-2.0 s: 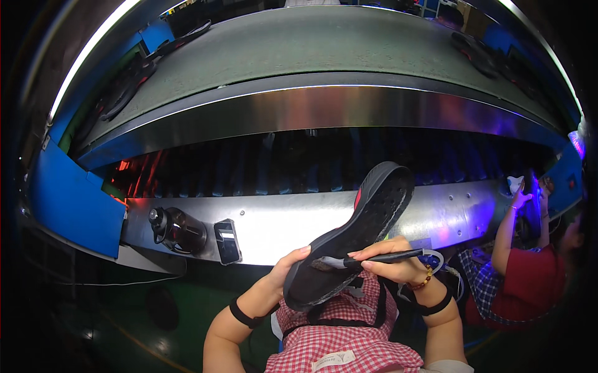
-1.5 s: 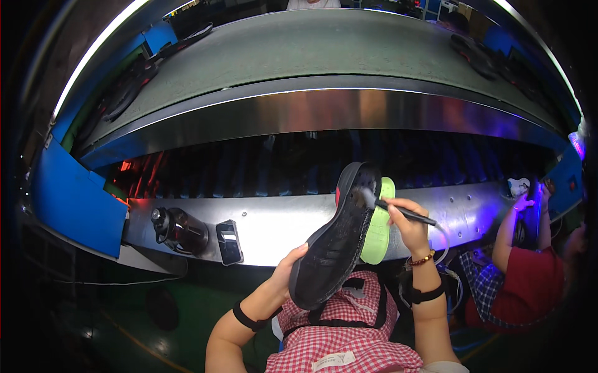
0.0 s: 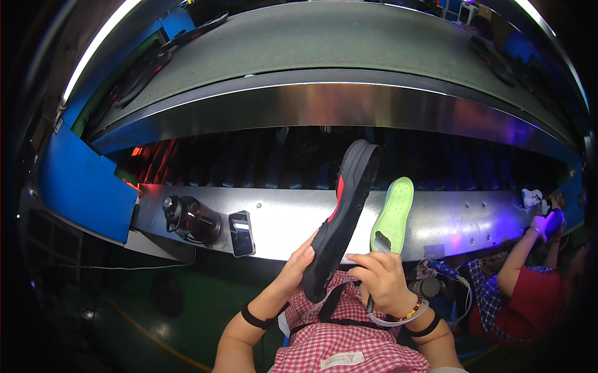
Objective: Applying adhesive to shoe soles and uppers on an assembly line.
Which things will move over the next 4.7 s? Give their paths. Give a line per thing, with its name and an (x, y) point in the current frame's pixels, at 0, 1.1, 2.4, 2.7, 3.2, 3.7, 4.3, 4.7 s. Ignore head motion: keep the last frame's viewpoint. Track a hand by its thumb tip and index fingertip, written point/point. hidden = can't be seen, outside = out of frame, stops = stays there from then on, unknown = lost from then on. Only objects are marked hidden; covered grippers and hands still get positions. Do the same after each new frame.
black-handled glue brush with tube: (377, 270) (368, 285) (423, 246) (404, 244) (400, 248) (402, 240) (404, 232) (407, 224)
black shoe sole with red accent: (344, 219) (346, 214) (202, 48) stops
black shoe sole with red accent: (492, 61) (492, 61) (492, 61) (492, 61) (492, 61) (492, 61) (463, 50) (306, 75)
left hand: (312, 247)/(327, 229) (318, 243)/(328, 227) (238, 38)/(242, 42) (265, 44)/(265, 42) (340, 39)/(345, 18) (475, 71)/(490, 49) (432, 71)/(430, 53) (206, 116)/(232, 96)
right hand: (360, 284)/(354, 272) (350, 300)/(346, 299) (431, 242)/(434, 225) (402, 239)/(405, 224) (391, 241)/(389, 232) (418, 220)/(412, 211) (407, 222)/(396, 215) (407, 222)/(400, 213)

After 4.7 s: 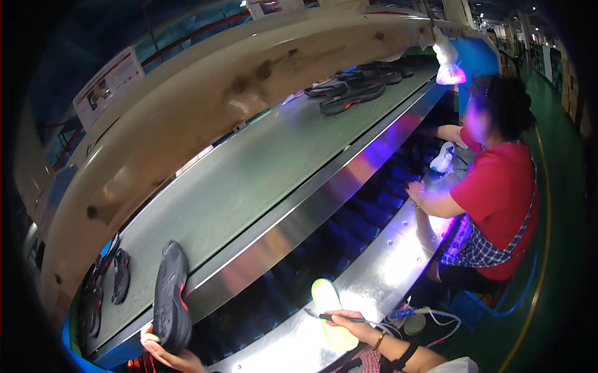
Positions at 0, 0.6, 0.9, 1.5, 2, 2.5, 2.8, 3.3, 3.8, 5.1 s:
black-handled glue brush with tube: (336, 318) (341, 314) (321, 334) (304, 327) (299, 353) (291, 339) (298, 344) (314, 366) (319, 370) (327, 365)
black shoe sole with red accent: (172, 297) (253, 366) (294, 351) (301, 351) (289, 347) (297, 353) (289, 354) (253, 357) (234, 365) (251, 325)
left hand: (144, 344)/(148, 328) outside/(273, 364) (264, 368)/(295, 340) (265, 363)/(294, 335) (265, 360)/(281, 338) (263, 363)/(284, 339) (258, 365)/(279, 343) outside/(260, 341) outside/(237, 348) outside/(272, 345)
right hand: (333, 318)/(325, 315) (335, 320)/(332, 313) (319, 340)/(312, 337) (302, 330)/(297, 327) (290, 358)/(282, 353) (287, 343)/(277, 337) (297, 356)/(287, 349) outside outside outside/(316, 370)

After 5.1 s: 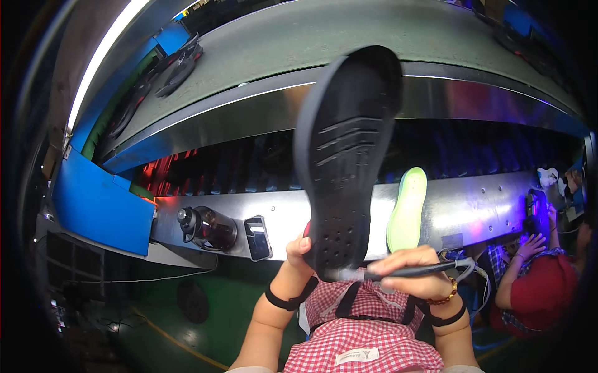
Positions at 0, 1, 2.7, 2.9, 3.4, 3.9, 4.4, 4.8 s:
black-handled glue brush with tube: (392, 272) (402, 277) (371, 260) (380, 277) (375, 270) (390, 269) (402, 280) (384, 259)
black shoe sole with red accent: (346, 168) (375, 239) (336, 227) (319, 226) (299, 219) (277, 225) (275, 225) (284, 183)
left hand: (300, 241)/(344, 207) (331, 250)/(359, 239) (299, 213)/(342, 205) (275, 215)/(322, 199) (248, 224)/(299, 178) (220, 245)/(270, 175) (214, 247)/(262, 171) (240, 237)/(295, 189)
right hand: (383, 286)/(378, 271) (404, 286)/(391, 281) (357, 252)/(356, 245) (365, 279)/(362, 272) (365, 276)/(362, 266) (378, 286)/(373, 274) (388, 289)/(382, 279) (391, 263)/(384, 249)

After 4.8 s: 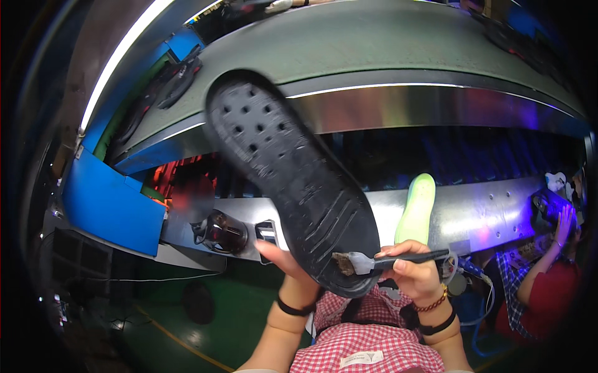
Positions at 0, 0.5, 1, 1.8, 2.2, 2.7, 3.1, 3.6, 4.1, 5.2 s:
black-handled glue brush with tube: (392, 261) (382, 273) (392, 280) (417, 288) (427, 272) (445, 260) (447, 245) (405, 246) (435, 189) (399, 268)
black shoe sole with red accent: (297, 185) (339, 172) (388, 206) (379, 250) (376, 248) (369, 250) (362, 243) (370, 221) stops
left hand: (253, 237)/(308, 191) (286, 228)/(340, 203) (329, 229)/(363, 224) (355, 249)/(374, 254) (343, 252)/(361, 257) (324, 266)/(342, 260) (316, 261)/(337, 253) (330, 232)/(359, 231) (336, 239)/(364, 238) (333, 245)/(354, 241)
right hand: (399, 265)/(393, 252) (378, 285)/(369, 274) (386, 300)/(376, 290) (419, 287)/(402, 288) (428, 275)/(411, 276) (437, 268)/(423, 266) (438, 255)/(430, 247) (395, 252)/(389, 245) (429, 193)/(427, 183) (411, 255)/(399, 258)

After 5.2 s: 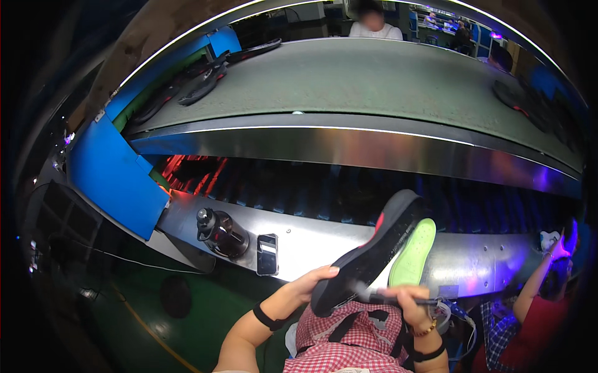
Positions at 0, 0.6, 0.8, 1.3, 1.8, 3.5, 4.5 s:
black-handled glue brush with tube: (392, 297) (423, 286) (425, 281) (426, 277) (424, 276) (431, 271) (413, 265)
black shoe sole with red accent: (371, 254) (246, 81) stops
black shoe sole with red accent: (520, 104) (520, 104) (520, 104) (520, 104) (520, 104) (412, 106) (373, 265)
left hand: (336, 268)/(354, 268) (230, 119)/(266, 101) (268, 103)/(277, 94) (351, 133)/(341, 117) (340, 142)/(332, 120) (313, 127)/(312, 129) (332, 253)/(380, 248)
right hand: (406, 287)/(394, 289) (450, 279)/(433, 280) (448, 275)/(434, 276) (446, 273)/(431, 272) (436, 276)/(425, 272) (428, 273)/(428, 264) (406, 268)/(405, 259)

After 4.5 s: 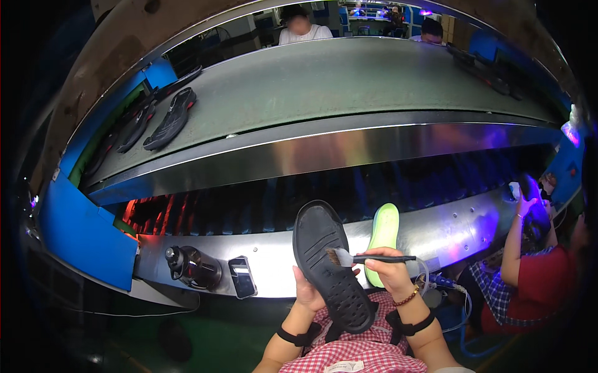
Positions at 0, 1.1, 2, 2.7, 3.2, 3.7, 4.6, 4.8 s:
black-handled glue brush with tube: (374, 258) (349, 279) (363, 291) (371, 290) (380, 299) (377, 286) (375, 298) (390, 294)
black shoe sole with red accent: (333, 268) (323, 256) (330, 259) (287, 240) (277, 245) (276, 235) (357, 220) (369, 238)
left hand: (290, 266)/(337, 249) (289, 254)/(326, 241) (282, 260)/(321, 240) (247, 264)/(303, 229) (230, 266)/(289, 229) (225, 259)/(284, 221) (313, 265)/(342, 246) (328, 274)/(353, 261)
right hand: (368, 263)/(364, 254) (342, 282)/(337, 273) (351, 300)/(343, 290) (359, 301)/(354, 293) (371, 310)/(364, 302) (370, 296)/(364, 286) (371, 307)/(363, 299) (382, 306)/(370, 301)

